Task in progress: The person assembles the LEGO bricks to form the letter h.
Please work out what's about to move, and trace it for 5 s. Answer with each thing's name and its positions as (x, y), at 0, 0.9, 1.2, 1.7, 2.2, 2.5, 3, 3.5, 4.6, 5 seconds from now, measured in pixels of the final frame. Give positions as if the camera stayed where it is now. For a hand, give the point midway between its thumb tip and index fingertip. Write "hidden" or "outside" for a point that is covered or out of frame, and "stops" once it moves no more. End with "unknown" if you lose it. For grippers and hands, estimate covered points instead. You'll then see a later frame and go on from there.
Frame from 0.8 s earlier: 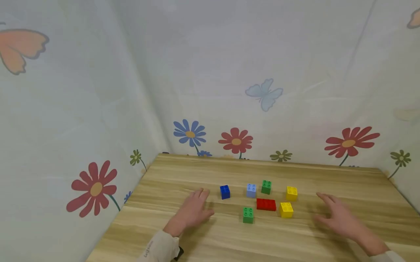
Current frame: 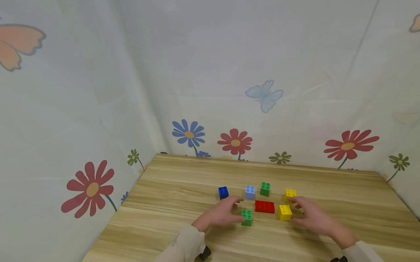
yellow square brick: (285, 213) (285, 213) (282, 213) (271, 211) (258, 207) (254, 207) (251, 210) stops
left hand: (240, 207) (245, 215) stops
right hand: (282, 208) (275, 210) (272, 210) (262, 208) (249, 203) (245, 204) (243, 206) stops

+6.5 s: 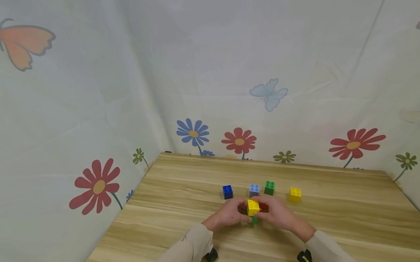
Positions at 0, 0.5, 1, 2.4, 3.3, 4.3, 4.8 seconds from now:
green square brick: (253, 219) (254, 220) (254, 220) (254, 220) (241, 221) (204, 203) (200, 200)
yellow square brick: (253, 207) (254, 209) (253, 208) (253, 209) (240, 210) (202, 193) (198, 191)
left hand: (246, 212) (247, 212) (247, 212) (248, 214) (235, 213) (199, 196) (195, 192)
right hand: (246, 205) (246, 205) (246, 205) (246, 207) (259, 203) (286, 197) (292, 196)

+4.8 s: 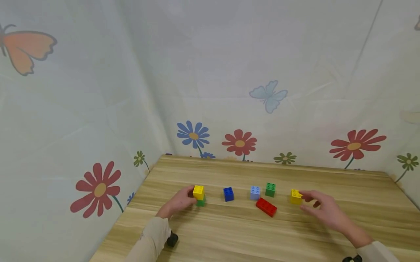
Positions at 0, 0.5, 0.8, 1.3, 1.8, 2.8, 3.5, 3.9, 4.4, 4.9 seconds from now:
yellow square brick: (296, 196) (296, 196) (296, 196) (296, 196) (296, 196) (295, 199) (282, 194) (266, 191) (252, 191) (240, 194)
dark blue square brick: (228, 194) (228, 194) (228, 194) (228, 194) (230, 195) (237, 201) stops
left hand: (196, 194) (200, 184) (215, 181) (227, 191) (227, 192) (232, 198) stops
right hand: (293, 198) (292, 197) (292, 194) (289, 192) (288, 192) (287, 195) (274, 191) (259, 188) (244, 189) (234, 192)

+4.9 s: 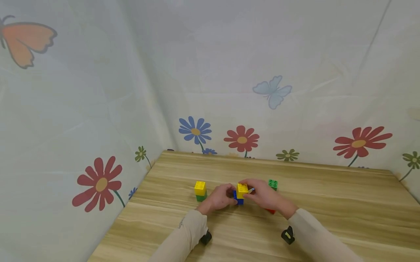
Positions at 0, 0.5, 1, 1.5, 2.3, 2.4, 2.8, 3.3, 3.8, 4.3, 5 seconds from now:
left hand: (233, 195) (233, 195) (233, 195) (233, 195) (234, 195) (233, 195) (233, 195) (233, 194) (232, 193) (227, 187) (208, 183)
right hand: (236, 188) (235, 188) (233, 187) (233, 187) (233, 187) (232, 187) (232, 187) (233, 186) (239, 185) (253, 190) (261, 200)

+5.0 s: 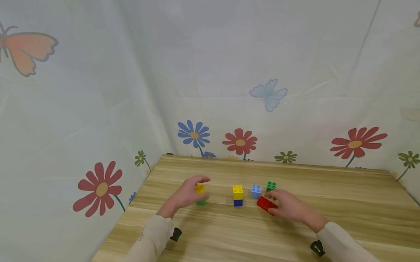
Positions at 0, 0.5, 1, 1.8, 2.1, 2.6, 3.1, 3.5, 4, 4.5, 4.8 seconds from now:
green square brick: (201, 202) (202, 200) (203, 201) (215, 211) (224, 217) (234, 219) (241, 220) (245, 221) stops
yellow square brick: (200, 189) (199, 192) (199, 192) (213, 200) (223, 204) (233, 206) (241, 208) (245, 209) (247, 210) stops
long red brick: (266, 205) (266, 205) (266, 204) (267, 203) (268, 202) (267, 200) (266, 198) (265, 199) (262, 199) (258, 200) (258, 200)
left hand: (207, 185) (201, 189) (199, 190) (212, 199) (222, 203) (231, 205) (238, 206) (242, 208) stops
right hand: (260, 202) (260, 204) (258, 202) (259, 200) (259, 200) (258, 198) (257, 196) (256, 197) (253, 198) (249, 199) (249, 200)

